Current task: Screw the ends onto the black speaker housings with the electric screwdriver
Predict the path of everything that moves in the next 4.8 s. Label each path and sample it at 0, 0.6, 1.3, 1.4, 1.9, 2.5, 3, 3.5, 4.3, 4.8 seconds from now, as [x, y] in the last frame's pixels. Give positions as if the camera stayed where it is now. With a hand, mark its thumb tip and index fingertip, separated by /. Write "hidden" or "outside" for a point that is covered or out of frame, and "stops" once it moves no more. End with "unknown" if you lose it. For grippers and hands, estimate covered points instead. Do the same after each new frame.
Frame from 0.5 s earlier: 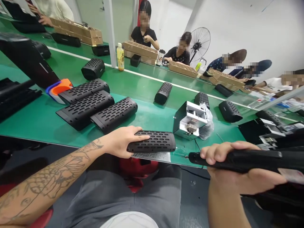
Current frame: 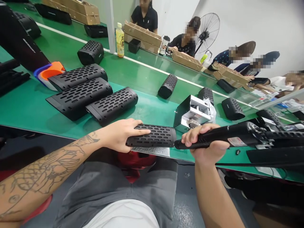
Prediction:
black electric screwdriver: [221, 137] [213, 139] [229, 118] [239, 124] [200, 134] [195, 140] [232, 108] [236, 128] [185, 159] [175, 143]
left hand: [130, 146]/[149, 133] [131, 147]/[150, 132] [138, 151]/[135, 120] [139, 151]/[136, 121] [140, 152]/[140, 123] [140, 151]/[140, 126] [141, 151]/[141, 126] [143, 152]/[142, 126] [145, 153]/[147, 152] [142, 153]/[145, 130]
right hand: [223, 143]/[201, 133] [211, 147]/[196, 137] [236, 110]/[219, 113] [250, 115]/[226, 115] [200, 141]/[181, 128] [181, 154]/[172, 139] [237, 101]/[223, 106] [258, 124]/[229, 119] unknown

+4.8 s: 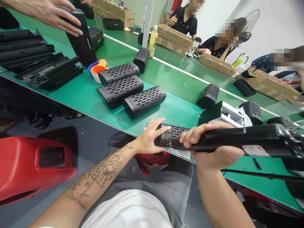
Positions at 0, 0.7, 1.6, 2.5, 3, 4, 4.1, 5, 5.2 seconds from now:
black electric screwdriver: [235, 141] [217, 137] [271, 130] [271, 146] [271, 151] [271, 129] [278, 133] [291, 150] [284, 152]
black perforated speaker housing: [176, 137] [172, 137] [179, 146] [180, 137] [181, 137] [178, 137] [177, 137] [178, 137] [183, 138]
left hand: [164, 149]/[171, 128] [165, 149]/[171, 131] [175, 153]/[194, 140] [180, 149]/[192, 130] [180, 149]/[192, 130] [185, 129]/[180, 121] [184, 129]/[176, 126] [183, 130]/[178, 127] [181, 140]/[191, 137]
right hand: [239, 151]/[206, 130] [196, 151]/[188, 137] [269, 119]/[257, 123] [260, 146]/[242, 140] [261, 155]/[243, 144] [262, 120]/[255, 125] [270, 124]/[262, 126] outside/[275, 136] outside/[284, 137]

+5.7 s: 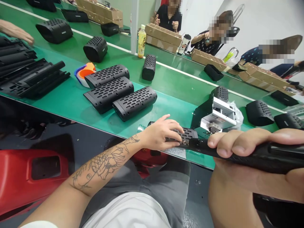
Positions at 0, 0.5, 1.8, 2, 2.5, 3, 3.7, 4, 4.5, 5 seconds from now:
black electric screwdriver: [257, 154] [255, 155] [223, 136] [246, 130] [259, 123] [221, 136] [191, 130] [204, 130] [257, 118] [293, 133]
black perforated speaker housing: [176, 136] [177, 137] [175, 136] [176, 136] [175, 135] [164, 136] [158, 136] [161, 135] [187, 105] [199, 84]
left hand: [178, 143]/[178, 145] [170, 141]/[179, 146] [168, 138]/[179, 144] [167, 137]/[177, 142] [158, 127]/[164, 123] [158, 126]/[160, 124] [159, 126]/[161, 124] [158, 128]/[160, 122] [177, 122]/[166, 104] [192, 87]/[185, 77]
right hand: outside/[282, 141] outside/[266, 139] [199, 142]/[196, 137] [235, 123]/[225, 123] [247, 115]/[246, 119] [208, 137]/[197, 124] [163, 139]/[167, 133] [181, 134]/[180, 129] [246, 108]/[245, 115] [269, 125]/[268, 124]

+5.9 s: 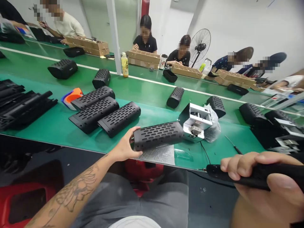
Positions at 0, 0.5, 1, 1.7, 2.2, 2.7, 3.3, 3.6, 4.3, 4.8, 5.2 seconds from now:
black electric screwdriver: [261, 175] [232, 150] [216, 139] [215, 146] [209, 144] [233, 138] [234, 130] [206, 148] [188, 142] [222, 114] [225, 125]
black perforated speaker housing: [158, 136] [156, 147] [156, 147] [158, 147] [157, 147] [158, 147] [161, 146] stops
left hand: [141, 152]/[141, 128] [137, 158]/[143, 135] [137, 157]/[142, 136] [139, 160]/[142, 135] [140, 159]/[141, 133] [140, 159]/[142, 133] [145, 161]/[143, 132] stops
right hand: [268, 173]/[259, 162] [212, 146]/[210, 142] [198, 139]/[199, 138] [197, 149]/[198, 146] [192, 146]/[193, 143] [222, 131]/[216, 128] [217, 120]/[219, 123] [215, 158]/[193, 141] [171, 147]/[173, 143] [210, 106]/[212, 112] [214, 116]/[215, 122]

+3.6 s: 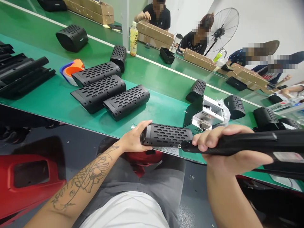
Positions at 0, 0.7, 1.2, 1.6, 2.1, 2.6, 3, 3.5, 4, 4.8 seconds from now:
black electric screwdriver: [249, 146] [219, 136] [250, 109] [249, 122] [204, 131] [187, 122] [185, 126] [187, 130] [243, 115] [251, 141]
black perforated speaker housing: [167, 136] [164, 135] [167, 136] [167, 136] [163, 135] [160, 135] [159, 135] [159, 135] [163, 141] [166, 133]
left hand: [151, 148]/[153, 121] [151, 148]/[153, 122] [151, 147]/[152, 122] [151, 147]/[152, 122] [152, 148]/[154, 121] [153, 149]/[154, 122] [153, 149]/[154, 122] [153, 148]/[152, 122] [163, 168]/[184, 166] [170, 145]/[175, 124]
right hand: [268, 159]/[226, 136] [197, 138]/[195, 135] [237, 99]/[237, 107] [238, 112]/[236, 118] [185, 130]/[181, 125] [157, 127]/[165, 126] [157, 135]/[164, 132] [161, 137]/[166, 131] [234, 104]/[232, 111] [232, 136]/[225, 133]

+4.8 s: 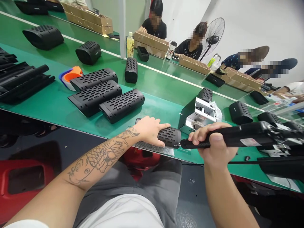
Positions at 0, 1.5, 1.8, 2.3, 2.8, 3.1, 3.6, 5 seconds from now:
black electric screwdriver: [230, 137] [233, 119] [230, 134] [197, 125] [196, 129] [237, 113] [243, 121] [194, 126]
left hand: [164, 146]/[169, 126] [164, 127]/[159, 119] [165, 128]/[160, 124] [165, 129]/[160, 127] [165, 128]/[160, 128] [165, 128]/[159, 128] [164, 131]/[161, 126] [163, 139]/[167, 127]
right hand: [213, 133]/[210, 132] [223, 110]/[222, 117] [223, 136]/[209, 127] [175, 126]/[178, 128] [169, 132]/[175, 134] [219, 106]/[218, 111] [226, 110]/[226, 119] [172, 131]/[174, 127]

